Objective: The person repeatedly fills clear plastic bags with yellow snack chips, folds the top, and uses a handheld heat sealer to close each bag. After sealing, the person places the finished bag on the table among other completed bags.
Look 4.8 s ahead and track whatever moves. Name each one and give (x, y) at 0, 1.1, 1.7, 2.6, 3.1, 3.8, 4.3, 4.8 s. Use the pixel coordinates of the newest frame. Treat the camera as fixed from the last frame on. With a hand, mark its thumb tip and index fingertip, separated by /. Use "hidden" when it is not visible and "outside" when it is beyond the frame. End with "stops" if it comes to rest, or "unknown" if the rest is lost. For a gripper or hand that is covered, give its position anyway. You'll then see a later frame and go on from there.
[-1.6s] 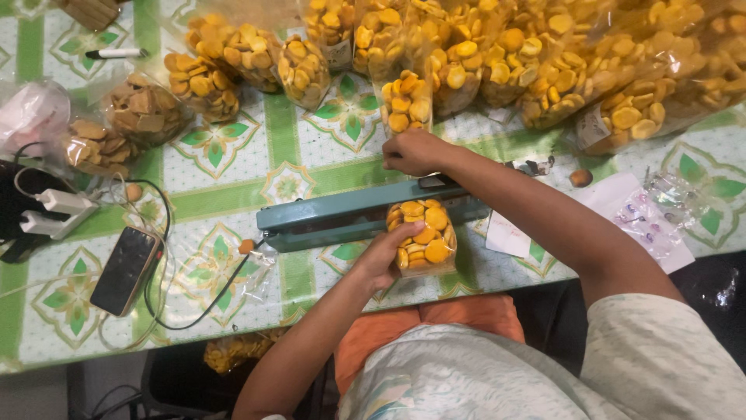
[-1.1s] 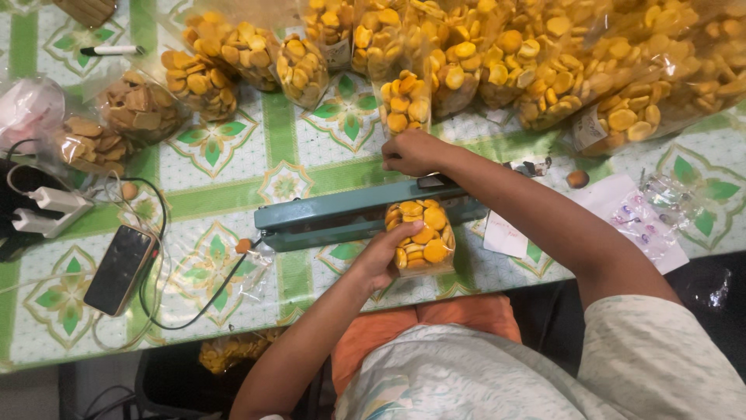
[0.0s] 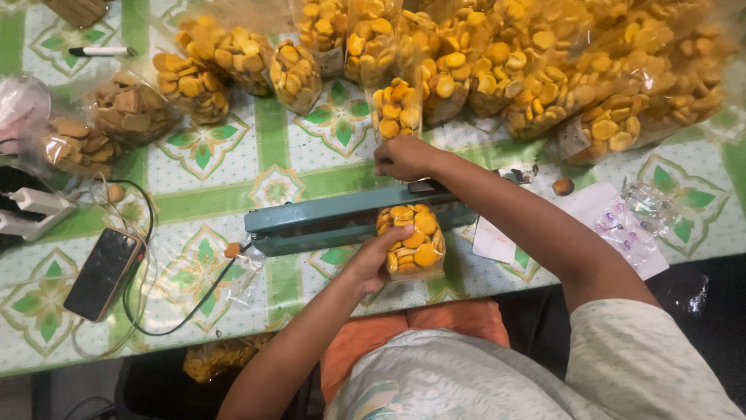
teal heat sealer: (358, 218) (360, 219) (359, 220) (361, 220) (361, 219) (373, 203) stops
right hand: (378, 173)/(382, 169) (380, 175)/(385, 170) (380, 175)/(385, 170) (381, 176)/(388, 170) (374, 162)/(379, 156) (436, 197)/(432, 188) (407, 170)/(403, 174) (395, 190)/(398, 187)

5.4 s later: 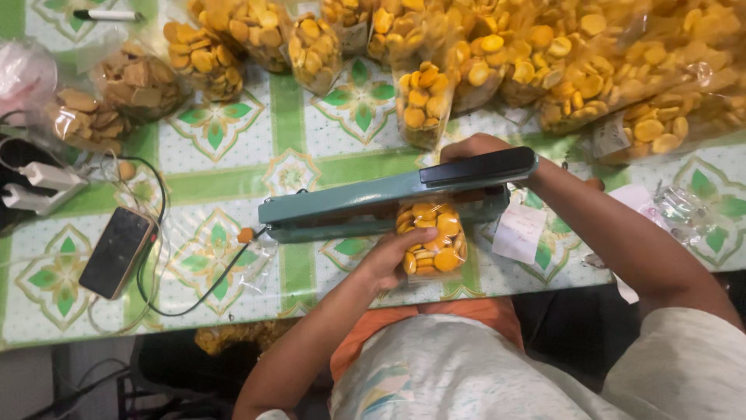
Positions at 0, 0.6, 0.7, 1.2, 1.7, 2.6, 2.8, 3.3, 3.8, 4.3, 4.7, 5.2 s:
clear bag of yellow chips: (431, 238) (433, 261) (427, 263) (433, 266) (427, 261) (413, 251) (412, 253) (409, 256) (412, 258) (279, 370) hidden hidden
left hand: (432, 232)/(443, 227) (447, 297)/(413, 228) (441, 300)/(412, 237) (427, 269)/(419, 267) (412, 265)/(396, 262) (420, 278)/(410, 280) (418, 279)/(408, 281) (413, 287)/(401, 292) (413, 315)/(403, 315) (253, 368)/(261, 365) (236, 280)/(242, 272) (250, 255)/(253, 248)
right hand: (454, 183)/(452, 173) (442, 244)/(441, 231) (441, 262)/(441, 251) (439, 268)/(439, 261) (457, 255)/(475, 246) (444, 273)/(452, 250) (441, 274)/(449, 257) (440, 282)/(447, 272) (440, 313)/(456, 301) (420, 343)/(406, 324) (433, 316)/(425, 304) (422, 314)/(412, 295)

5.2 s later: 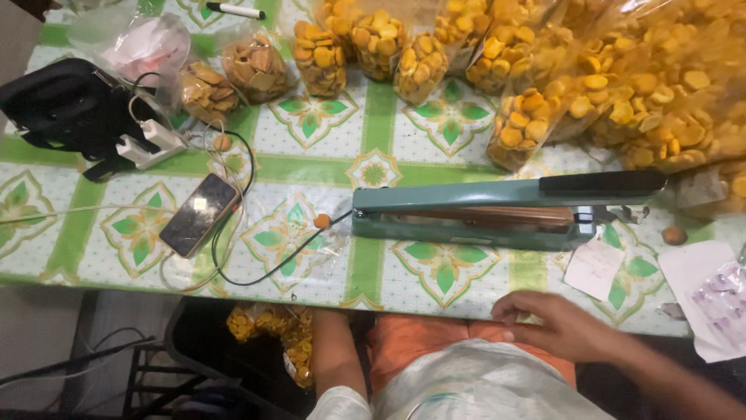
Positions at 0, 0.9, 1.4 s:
clear bag of yellow chips: (321, 58) (327, 52) (435, 206)
left hand: (316, 254)/(318, 249) (369, 326)/(364, 319) (453, 306)/(361, 234)
right hand: (508, 335)/(496, 315) (318, 31)/(318, 21) (466, 205)/(473, 195)

